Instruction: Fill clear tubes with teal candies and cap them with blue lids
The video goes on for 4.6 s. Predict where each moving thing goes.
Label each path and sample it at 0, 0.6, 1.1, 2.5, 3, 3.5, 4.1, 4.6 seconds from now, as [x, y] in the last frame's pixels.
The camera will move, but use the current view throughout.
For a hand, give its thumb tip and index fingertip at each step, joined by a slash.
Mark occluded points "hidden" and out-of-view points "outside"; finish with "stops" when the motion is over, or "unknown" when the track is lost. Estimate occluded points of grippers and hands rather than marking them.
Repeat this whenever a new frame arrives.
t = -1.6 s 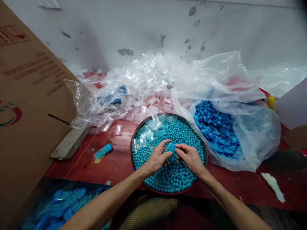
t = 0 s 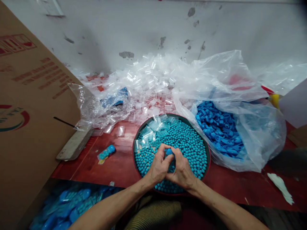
clear candy tube: [170, 164] [101, 164] hidden [104, 168] stops
blue lid: [169, 153] [138, 158] [112, 162] stops
clear candy tube: hidden hidden [156, 145] [174, 145] [174, 149] [167, 149] [166, 152] [163, 155]
blue lid: hidden hidden hidden hidden [217, 129] [180, 146] [173, 145] hidden
left hand: [173, 155]/[173, 152] [133, 150]/[133, 145] [154, 141]/[151, 140] [180, 148]/[180, 145] [178, 145]/[176, 143] [170, 145]/[169, 144] [168, 150]/[167, 149] [165, 151]/[164, 150]
right hand: [165, 169]/[170, 149] [173, 155]/[170, 147] [160, 144]/[160, 140] [191, 142]/[186, 137] [212, 129]/[213, 125] [185, 148]/[183, 144] [175, 147]/[172, 144] [192, 144]/[185, 136]

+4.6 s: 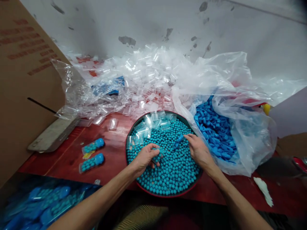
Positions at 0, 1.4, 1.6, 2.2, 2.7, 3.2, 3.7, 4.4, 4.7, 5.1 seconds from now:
clear candy tube: [158, 154] [160, 159] [159, 160] [161, 161] [164, 164] [162, 166] [89, 146] stops
blue lid: hidden [163, 151] [162, 152] [163, 155] [164, 152] [161, 154] [100, 144] stops
clear candy tube: hidden hidden hidden hidden hidden hidden hidden [142, 163] [164, 162] [171, 161]
left hand: [161, 150]/[160, 150] [167, 157]/[165, 145] [168, 159]/[165, 148] [167, 161]/[166, 151] [166, 159]/[168, 149] [165, 158]/[167, 152] [102, 146]/[104, 138] [135, 145]/[139, 139] [157, 176]/[167, 165] [169, 164]/[174, 159]
right hand: [188, 145]/[182, 136] [172, 156]/[165, 152] [172, 160]/[164, 156] [170, 150]/[170, 145] [159, 170]/[168, 145] [157, 171]/[163, 145] [140, 154]/[139, 149] [145, 175]/[141, 172] [164, 167]/[162, 168] [168, 155]/[169, 160]

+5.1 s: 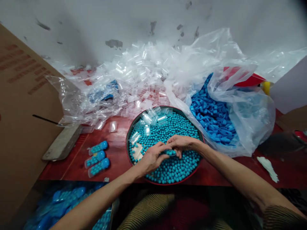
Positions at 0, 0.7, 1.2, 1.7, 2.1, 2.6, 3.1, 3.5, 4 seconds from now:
clear candy tube: [170, 152] [165, 152] [165, 151] [165, 148] [164, 151] [163, 153] [162, 156] [166, 156] [165, 155]
blue lid: hidden hidden [199, 119] [169, 141] [167, 144] [165, 146] [164, 150] [163, 145] [163, 146]
left hand: [167, 155]/[172, 150] [171, 149]/[169, 147] [170, 147]/[167, 146] [168, 147]/[168, 143] [166, 150]/[165, 138] [167, 152]/[166, 140] [166, 154]/[166, 147] [166, 150]/[165, 138] [166, 152]/[166, 139]
right hand: [167, 147]/[168, 151] [189, 133]/[186, 132] [200, 122]/[198, 117] [172, 144]/[167, 140] [171, 146]/[166, 142] [171, 147]/[166, 146] [172, 154]/[166, 148] [162, 166]/[165, 139] [162, 163]/[165, 140]

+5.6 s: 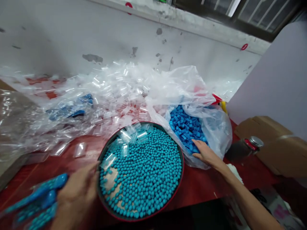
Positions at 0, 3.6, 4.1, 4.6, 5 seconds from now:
clear candy tube: [26, 201] hidden hidden [15, 211] [15, 211]
blue lid: [42, 191] hidden hidden [33, 203] [33, 203]
handful of blue lids: [194, 146] [163, 141] stops
clear plastic bag of blue lids: [198, 128] [187, 130] [197, 130] stops
right hand: [193, 153]/[191, 139] [212, 105]/[212, 106] [184, 130]/[181, 124] [153, 139]/[150, 139] [134, 151]/[130, 150]

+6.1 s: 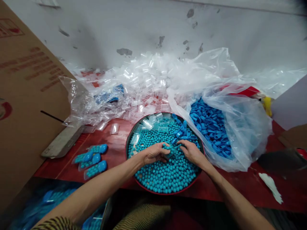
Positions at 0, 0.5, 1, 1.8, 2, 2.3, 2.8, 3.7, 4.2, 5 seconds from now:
clear candy tube: [166, 151] [168, 159] [157, 163] [159, 157] [155, 153] [145, 152] [150, 154] [158, 159] [156, 160] [160, 156]
blue lid: hidden hidden hidden hidden hidden [160, 152] [163, 144] [161, 154] [159, 154] [163, 148]
left hand: [171, 152]/[170, 149] [169, 156]/[170, 155] [161, 162]/[162, 158] [160, 154]/[163, 151] [155, 148]/[156, 145] [146, 148]/[147, 142] [153, 152]/[154, 147] [161, 155]/[163, 148] [158, 154]/[159, 148] [162, 154]/[162, 143]
right hand: [182, 147]/[178, 145] [174, 159]/[173, 151] [191, 153]/[194, 151] [185, 143]/[182, 141] [190, 142]/[187, 143] [163, 148]/[169, 152] [164, 148]/[161, 146] [166, 156]/[162, 156] [171, 156]/[165, 146] [165, 155]/[162, 143]

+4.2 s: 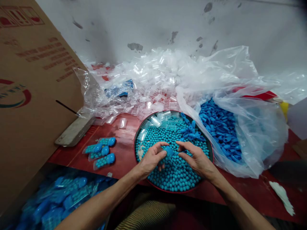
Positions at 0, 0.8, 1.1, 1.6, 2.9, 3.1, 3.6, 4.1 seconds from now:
clear candy tube: [166, 157] [170, 154] [171, 156] [172, 159] [176, 166] [177, 165] [177, 165] hidden
blue lid: [168, 151] [173, 146] [174, 148] [174, 151] [176, 155] [175, 154] [176, 154] hidden
left hand: [168, 151]/[168, 146] [172, 152]/[172, 141] [171, 155]/[173, 143] [174, 157]/[175, 146] [179, 159]/[178, 152] stops
right hand: [181, 155]/[175, 144] [175, 153]/[172, 141] [177, 151]/[175, 143] [176, 155]/[173, 152] [170, 172]/[177, 150] [169, 172]/[177, 151] [170, 171]/[176, 149] [167, 169]/[163, 156]

